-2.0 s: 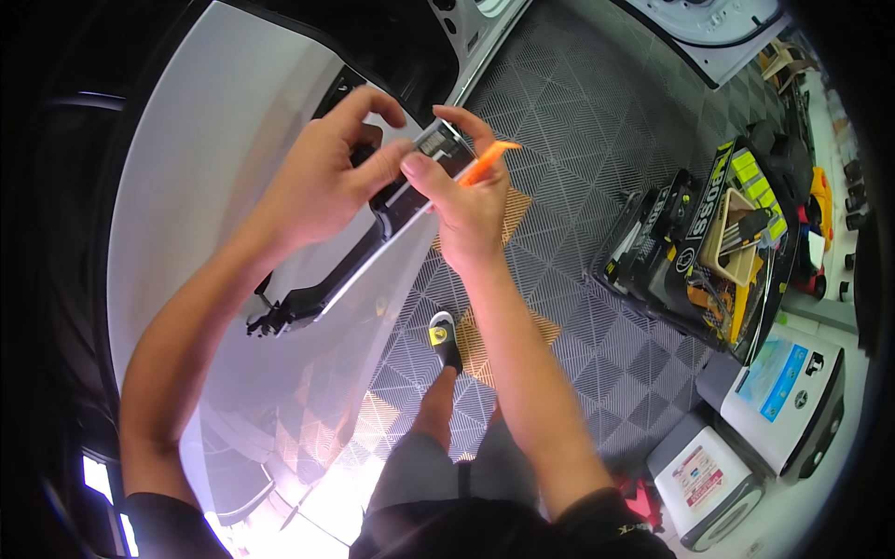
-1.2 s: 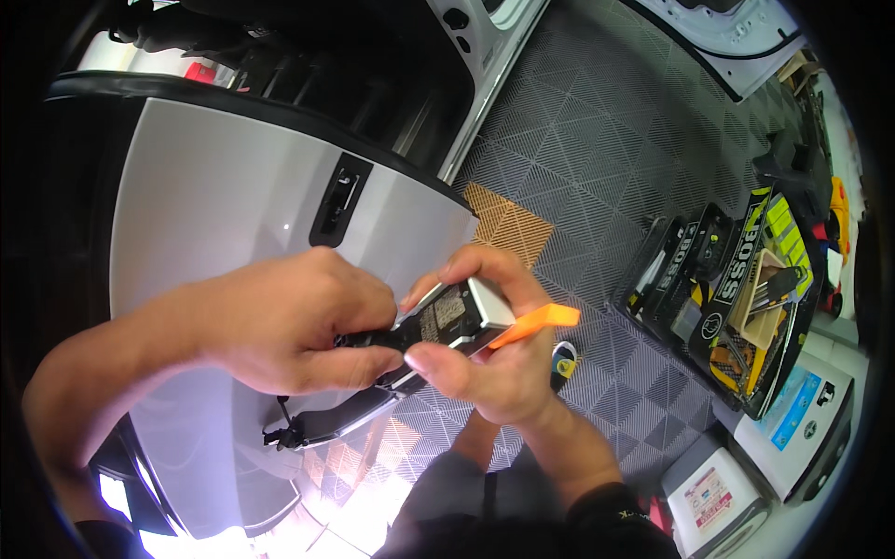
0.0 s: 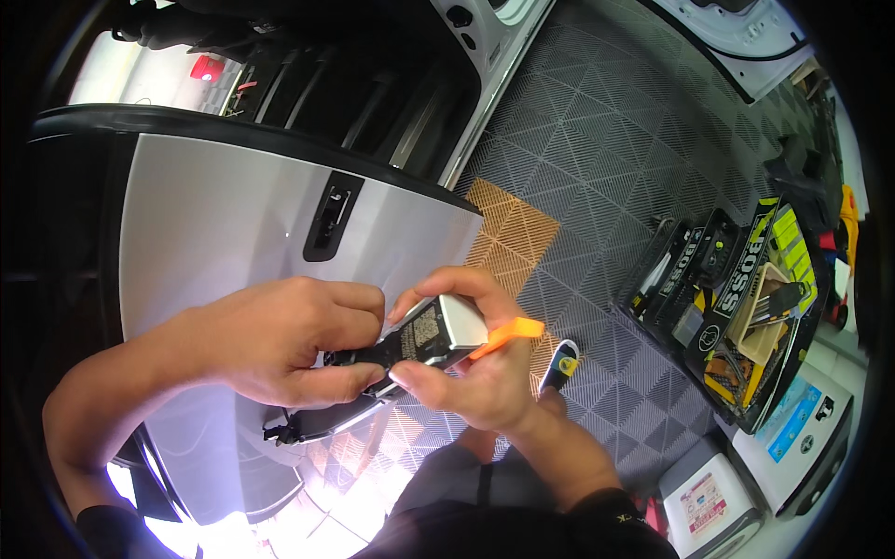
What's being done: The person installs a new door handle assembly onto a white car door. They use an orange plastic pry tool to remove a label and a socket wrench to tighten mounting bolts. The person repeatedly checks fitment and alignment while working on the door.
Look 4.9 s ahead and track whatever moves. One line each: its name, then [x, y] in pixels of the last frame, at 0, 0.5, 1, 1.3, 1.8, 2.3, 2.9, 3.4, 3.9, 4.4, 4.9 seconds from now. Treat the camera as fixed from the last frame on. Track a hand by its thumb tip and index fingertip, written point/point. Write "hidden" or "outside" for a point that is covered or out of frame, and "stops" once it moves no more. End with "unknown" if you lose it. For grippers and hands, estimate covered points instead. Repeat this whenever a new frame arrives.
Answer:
black and white car door handle assembly: [369, 383] [383, 363] [384, 364] [382, 356] [388, 353] [383, 350] [377, 350] [381, 351] [387, 353] [397, 361] [424, 381]
orange plastic pry tool: [502, 337] [498, 348] [483, 321] [481, 310] [484, 308] [481, 316] [474, 315] [476, 313] [484, 320] [496, 333] [532, 354]
left hand: [367, 382]/[345, 360] [372, 346]/[352, 334] [374, 348]/[361, 334] [372, 359]/[354, 346] [377, 358]/[355, 344] [388, 352]/[352, 342] [384, 352]/[353, 341] [383, 347]/[347, 337] [381, 359]/[358, 347] [383, 376]/[357, 360] [417, 424]/[379, 395]
right hand: [396, 380]/[420, 281] [417, 365]/[454, 268] [433, 374]/[410, 310] [431, 367]/[403, 299] [440, 361]/[406, 301] [439, 350]/[422, 275] [405, 344]/[418, 271] [412, 346]/[414, 319] [412, 363]/[424, 307] [420, 379]/[438, 311] [438, 407]/[451, 327]

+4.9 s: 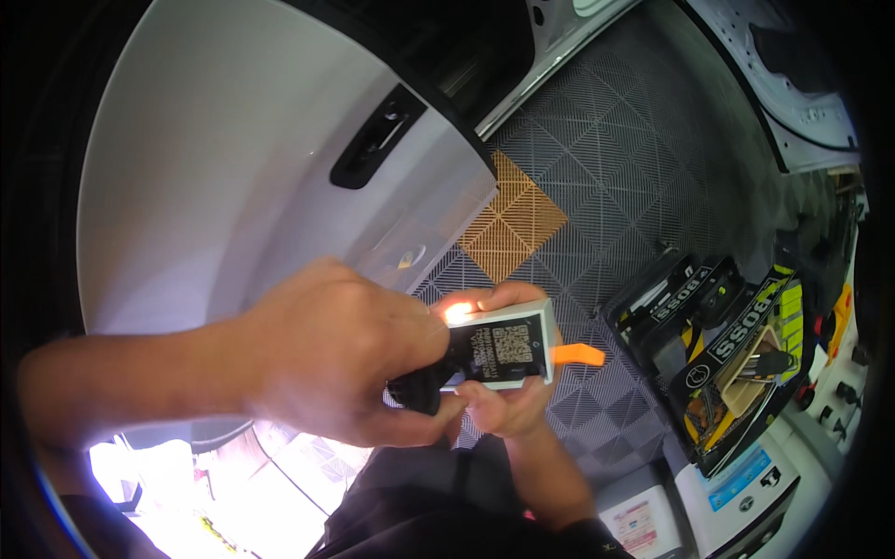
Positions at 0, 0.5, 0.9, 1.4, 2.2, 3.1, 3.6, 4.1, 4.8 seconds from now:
black and white car door handle assembly: [445, 361] [397, 360] [403, 376] [407, 373] [411, 364] [382, 371] [381, 371] [383, 367] [372, 369]
orange plastic pry tool: [571, 355] [575, 378] [561, 421] [553, 402] [474, 380] [494, 390] [487, 389] [489, 366] [547, 384]
left hand: [429, 412]/[390, 369] [460, 440]/[420, 378] [461, 476]/[456, 434] [483, 463]/[485, 420] [439, 454]/[420, 384] [337, 381]/[299, 340] [340, 388]/[296, 343] [320, 401]/[339, 321] [314, 401]/[354, 336]
right hand: [448, 392]/[486, 303] [466, 412]/[504, 316] [464, 453]/[514, 351] [483, 432]/[532, 341] [539, 364]/[520, 295] [577, 342]/[533, 318] [574, 340]/[528, 326] [545, 286]/[514, 306] [580, 335]/[542, 328]

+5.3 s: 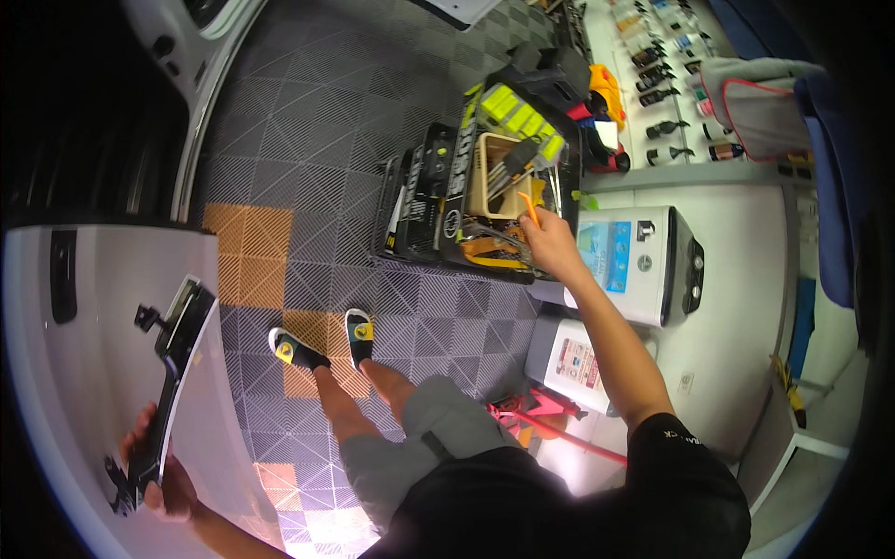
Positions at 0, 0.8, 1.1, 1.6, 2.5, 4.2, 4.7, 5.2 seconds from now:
black and white car door handle assembly: [165, 402] [148, 400] [143, 399] [133, 394] [136, 396] [85, 384] [76, 383] [98, 381]
orange plastic pry tool: [531, 211] [508, 256] stops
beige plastic tool basket: [503, 177] [503, 177] [503, 177] [508, 181] [520, 192] hidden hidden hidden
right hand: [521, 217]/[519, 215] [513, 239]/[504, 228] [516, 240]/[509, 233] [513, 212]/[513, 204] [523, 218]/[518, 210] unknown

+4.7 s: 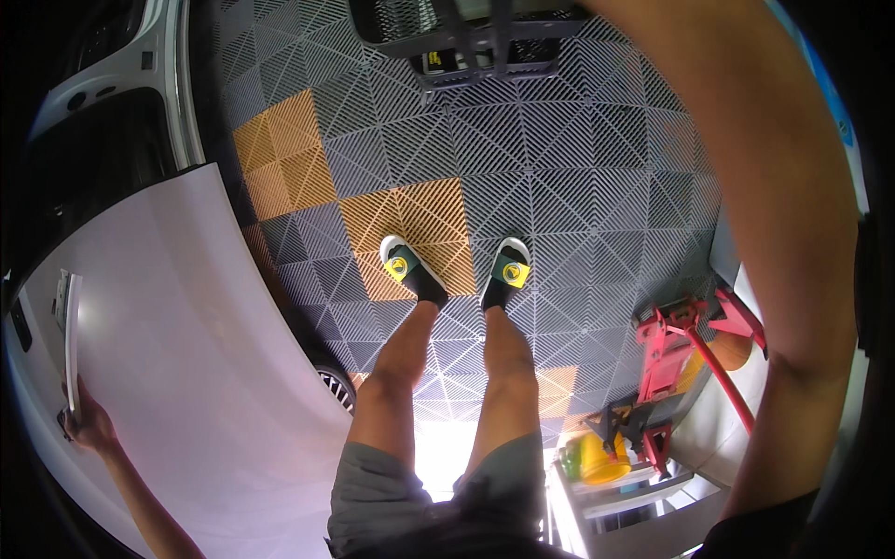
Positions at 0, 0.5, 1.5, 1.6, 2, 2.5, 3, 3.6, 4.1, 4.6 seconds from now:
black and white car door handle assembly: [70, 352] [75, 347] [108, 350] [111, 339] [108, 347] [105, 358] [102, 369] [79, 386] stops
small metal screwdriver: hidden hidden hidden hidden hidden hidden hidden [47, 377] [73, 396] [81, 409]
left hand: [70, 406]/[65, 379] [80, 416]/[68, 376] [82, 404]/[90, 381] [83, 393]/[92, 371] [103, 333]/[116, 318] [103, 341]/[116, 329] [99, 444]/[93, 409] [85, 424]/[83, 378] [92, 437]/[78, 384] [90, 438]/[75, 391]

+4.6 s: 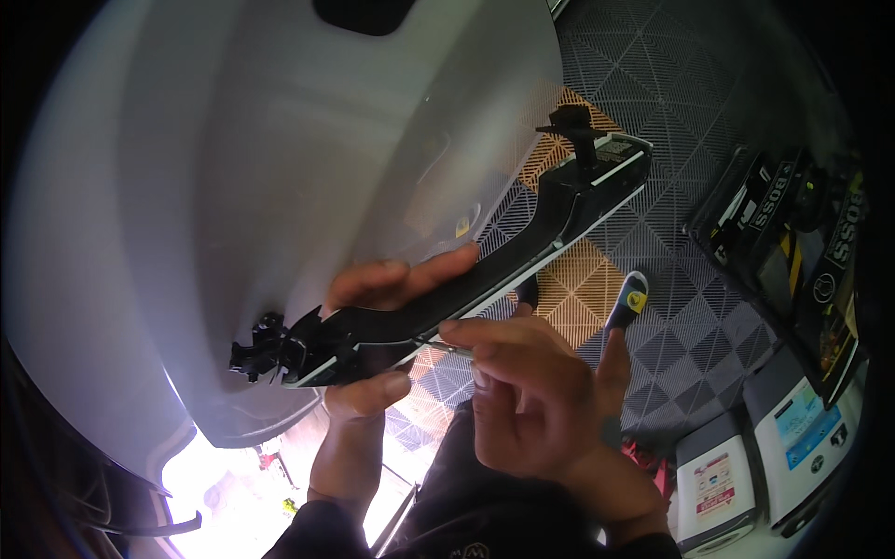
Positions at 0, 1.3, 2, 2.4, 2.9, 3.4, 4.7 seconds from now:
black and white car door handle assembly: [468, 286] [476, 276] [473, 283] [425, 320] [378, 394] [367, 413] [392, 408]
small metal screwdriver: [456, 349] [421, 343] [450, 353] [441, 382] [408, 423] [385, 451] [362, 447]
left hand: [400, 400]/[393, 257] [421, 357]/[408, 268] [456, 406]/[490, 243] [465, 347]/[374, 271] [379, 415]/[330, 375] [363, 427]/[319, 345] [346, 447]/[378, 364]
right hand: [473, 362]/[484, 338] [447, 396]/[450, 386] [478, 375]/[479, 335] [448, 390]/[453, 347] [401, 494]/[357, 475] [428, 470]/[384, 444] [519, 492]/[509, 456]

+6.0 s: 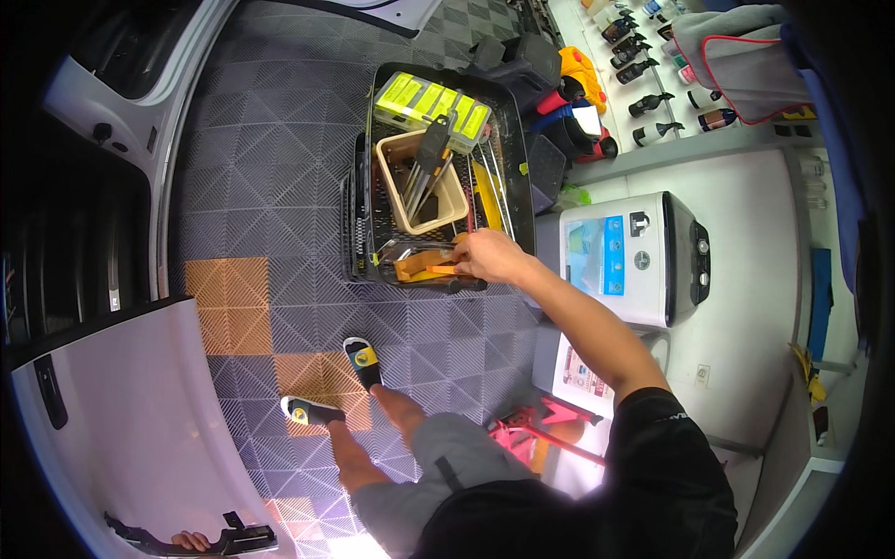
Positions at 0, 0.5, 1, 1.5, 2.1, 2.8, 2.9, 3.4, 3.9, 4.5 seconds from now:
orange plastic pry tool: [445, 268] [463, 246] [263, 434] [179, 549] outside outside outside outside [474, 166] [217, 459]
left hand: outside/[176, 539] [174, 554]/[180, 545] outside/[177, 540] outside/[172, 536] outside/[175, 535] outside/[169, 534] outside/[170, 533] outside/[168, 532] outside/[177, 530] outside/[192, 539]
right hand: [463, 267]/[461, 259] [477, 256]/[478, 248] [288, 437]/[280, 431] [192, 548]/[181, 542] [182, 551]/[166, 546] [180, 558]/[164, 553] outside/[165, 554] [176, 556]/[165, 547] [474, 152]/[486, 137] [253, 505]/[214, 475]

